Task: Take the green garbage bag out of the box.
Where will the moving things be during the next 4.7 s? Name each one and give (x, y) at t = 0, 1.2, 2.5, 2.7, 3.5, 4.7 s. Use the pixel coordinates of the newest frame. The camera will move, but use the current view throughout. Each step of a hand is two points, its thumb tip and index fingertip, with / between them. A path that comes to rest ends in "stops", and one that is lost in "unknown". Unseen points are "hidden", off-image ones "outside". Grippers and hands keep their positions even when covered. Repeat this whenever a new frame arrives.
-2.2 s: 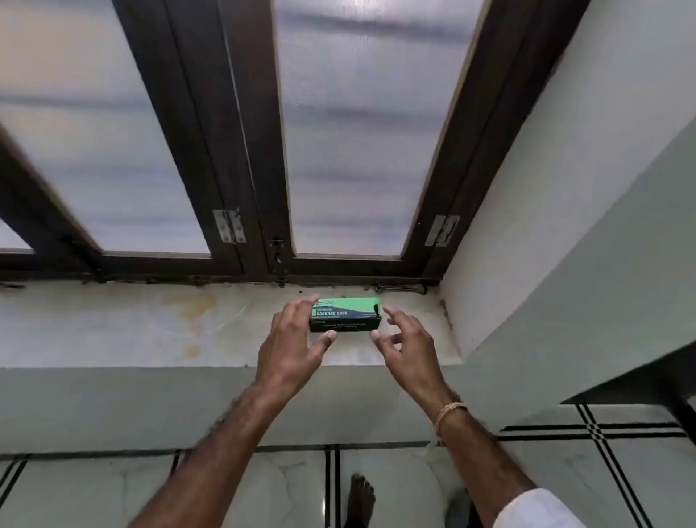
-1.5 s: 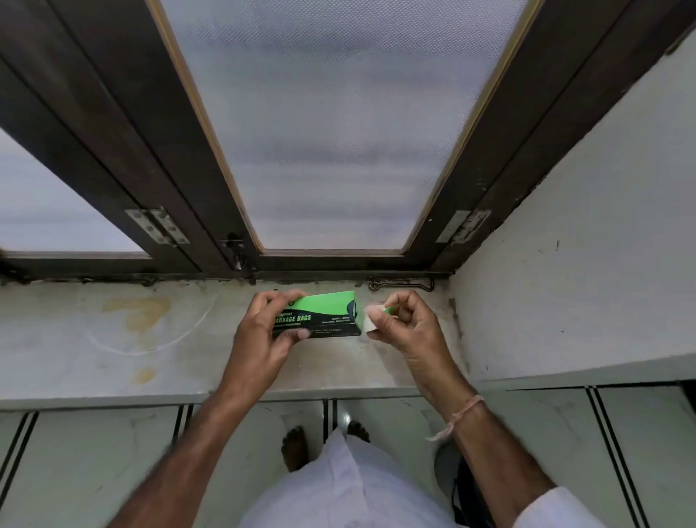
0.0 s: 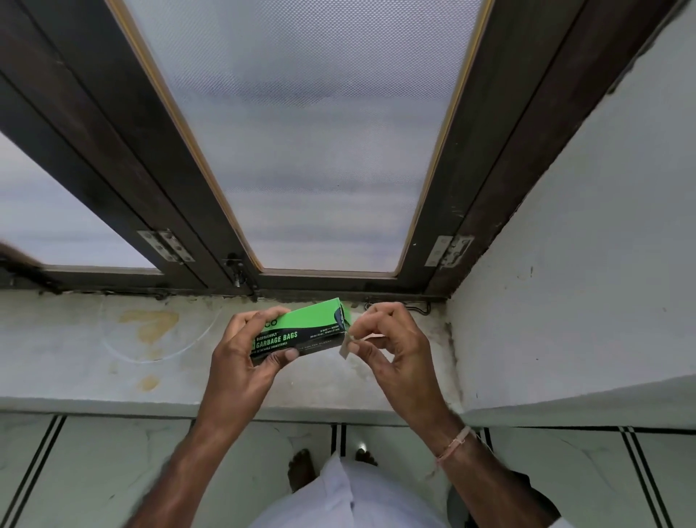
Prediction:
roll of green garbage bags: hidden (376, 331) (314, 392) (291, 410) (251, 409) (259, 409)
green plastic garbage bag: hidden hidden (356, 374) (326, 395) (294, 425) (306, 406)
left hand: (295, 349)/(287, 311) (295, 342)/(295, 302) (302, 345)/(334, 348) (299, 358)/(329, 361) (258, 373)/(292, 362) (257, 367)/(295, 363)
right hand: (352, 336)/(351, 329) (383, 333)/(383, 320) (373, 350)/(365, 338) (319, 342)/(320, 342) (288, 372)/(299, 380) (323, 349)/(303, 352)

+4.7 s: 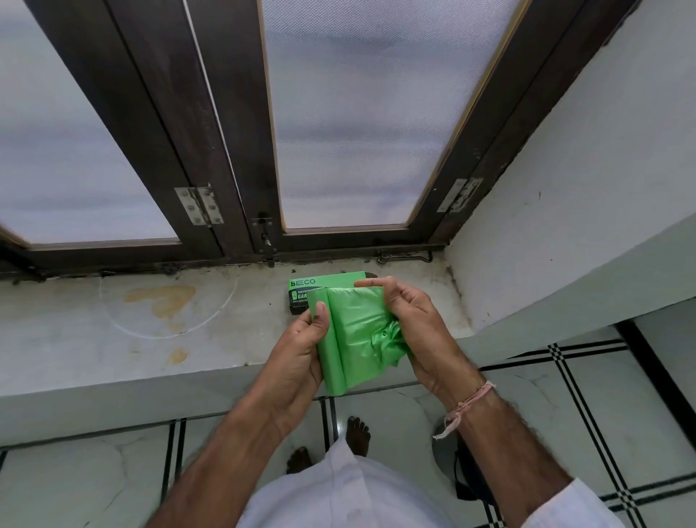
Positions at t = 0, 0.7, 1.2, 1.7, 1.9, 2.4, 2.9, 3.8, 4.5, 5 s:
roll of green garbage bags: (328, 342) (345, 341) (339, 336) (347, 338) (342, 338) (345, 337) (344, 341) (354, 344) (364, 339) (365, 316)
green plastic garbage bag: (370, 333) (378, 338) (378, 332) (383, 333) (381, 330) (382, 333) (383, 335) (385, 336) (392, 329) (396, 319)
left hand: (326, 303)/(349, 301) (338, 298)/(366, 300) (334, 297)/(361, 299) (336, 300)/(361, 299) (329, 298)/(354, 299) (332, 293)/(361, 296) (337, 299)/(357, 299) (343, 298)/(362, 300) (361, 293)/(372, 293) (357, 281)/(366, 281)
right hand: (379, 281)/(358, 289) (360, 295)/(356, 299) (377, 297)/(370, 291) (370, 294)/(367, 296) (373, 298)/(377, 298) (374, 283)/(361, 293) (377, 297)/(376, 292) (372, 293)/(366, 293) (371, 294)/(373, 293) (382, 280)/(377, 283)

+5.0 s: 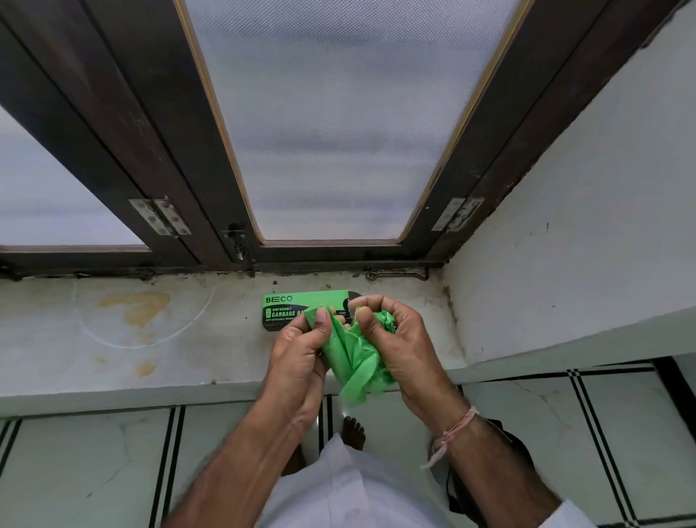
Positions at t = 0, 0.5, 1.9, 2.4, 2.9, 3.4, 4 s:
roll of green garbage bags: (334, 351) (330, 333) (325, 341) (335, 344) (309, 345) (338, 319) (393, 316)
green plastic garbage bag: (368, 357) (383, 346) (376, 365) (375, 374) (393, 356) (389, 370) (441, 361)
left hand: (329, 309)/(338, 311) (312, 291)/(319, 290) (306, 290)/(313, 297) (310, 294)/(317, 299) (289, 298)/(295, 302) (313, 295)/(320, 296) (306, 325)/(301, 285)
right hand: (354, 312)/(351, 312) (368, 307)/(369, 313) (358, 326)/(361, 331) (373, 315)/(369, 327) (383, 302)/(378, 315) (366, 330)/(362, 315) (425, 322)/(421, 313)

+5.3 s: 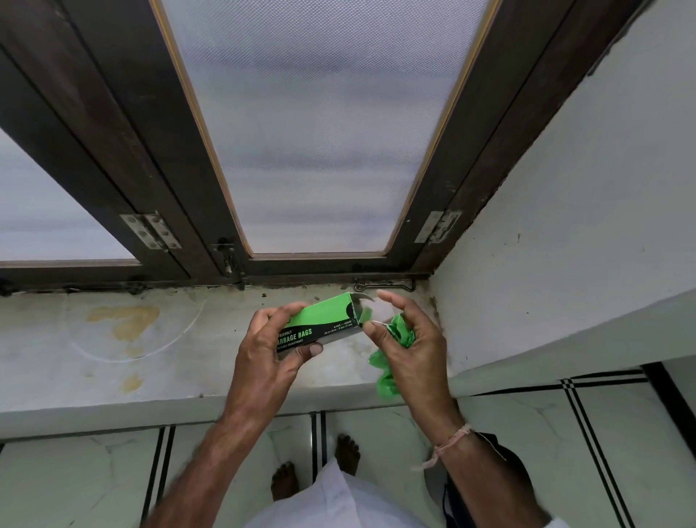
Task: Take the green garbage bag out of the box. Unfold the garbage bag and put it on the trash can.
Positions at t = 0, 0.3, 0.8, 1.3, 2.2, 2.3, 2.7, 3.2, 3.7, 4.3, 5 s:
green plastic garbage bag: (389, 354) (385, 359) (392, 368) (378, 375) (384, 485) (395, 522) outside outside outside outside outside
left hand: (318, 345)/(307, 305) (317, 347)/(306, 307) (316, 345)/(302, 303) (313, 347)/(302, 308) (370, 406)/(366, 389) (371, 427)/(364, 403) outside outside outside outside outside
right hand: (367, 325)/(377, 296) (363, 326)/(364, 308) (382, 324)/(384, 305) (356, 337)/(358, 314) (420, 429)/(408, 427) (438, 462)/(406, 457) outside outside outside outside outside

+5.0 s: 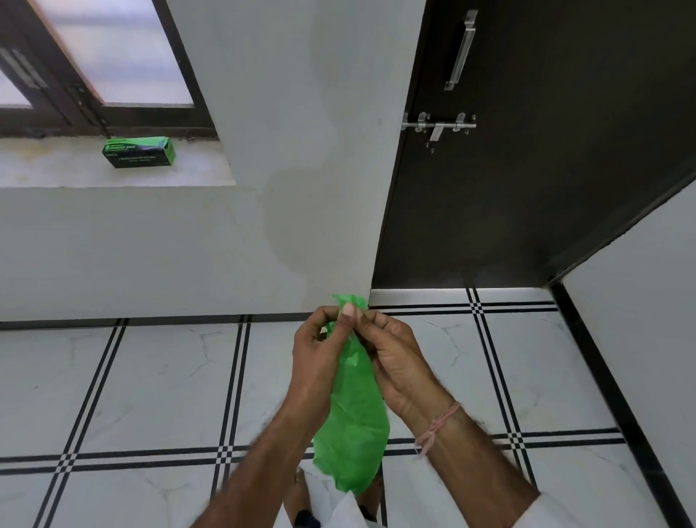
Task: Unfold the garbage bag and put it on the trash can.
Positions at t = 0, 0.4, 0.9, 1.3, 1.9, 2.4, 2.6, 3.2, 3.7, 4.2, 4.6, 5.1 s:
green plastic garbage bag: (352, 401) (372, 350) (391, 342) (380, 352) (348, 378) (325, 366) (314, 364) (291, 363) (300, 361) (343, 340) (354, 352) (357, 361)
left hand: (352, 308)/(358, 317) (305, 312)/(318, 313) (334, 302)/(319, 281) (382, 311)/(390, 325) (373, 329)/(374, 331) (330, 324)/(331, 327) (311, 327)/(323, 327) (256, 320)/(286, 328) (275, 332)/(289, 346) (309, 331)/(320, 339) (321, 343)/(339, 346) (326, 346)/(330, 344)
right hand: (351, 314)/(341, 317) (409, 298)/(396, 296) (399, 270)/(394, 282) (387, 261)/(384, 273) (359, 305)/(360, 319) (324, 321)/(326, 325) (327, 317)/(322, 327) (322, 335)/(320, 333) (324, 325)/(334, 321) (373, 340)/(383, 317) (380, 357)/(385, 341) (385, 356)/(388, 348)

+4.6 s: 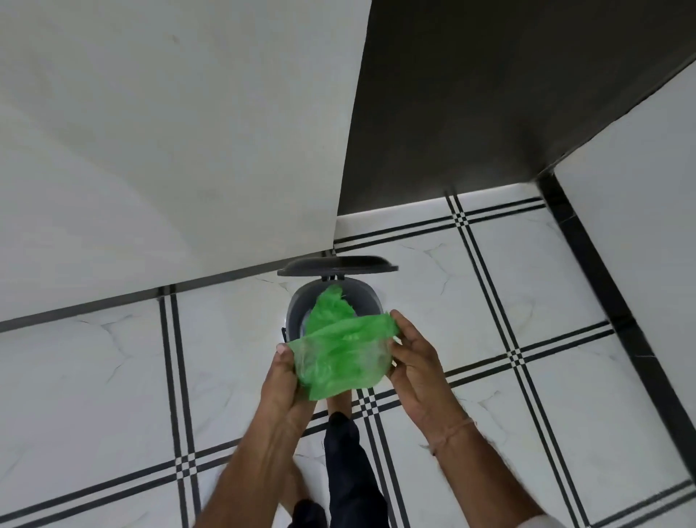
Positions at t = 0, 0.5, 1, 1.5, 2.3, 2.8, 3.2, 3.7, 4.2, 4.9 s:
green plastic garbage bag: (340, 348) (339, 335) (332, 321) (336, 324) (336, 310) (335, 324) stops
left hand: (282, 345)/(314, 342) (289, 323)/(294, 319) (298, 316)/(289, 295) (312, 319)/(303, 295) (284, 307)/(281, 296) (294, 337)/(282, 328) (290, 359)/(295, 362) (287, 361)/(294, 353) (286, 348)/(295, 347) (287, 343)/(299, 339)
right hand: (385, 348)/(386, 318) (379, 322)/(379, 307) (370, 314)/(365, 291) (367, 328)/(362, 298) (384, 308)/(382, 295) (382, 333)/(387, 320) (388, 348)/(387, 357) (393, 338)/(379, 340) (390, 335)/(378, 336) (396, 334)/(393, 337)

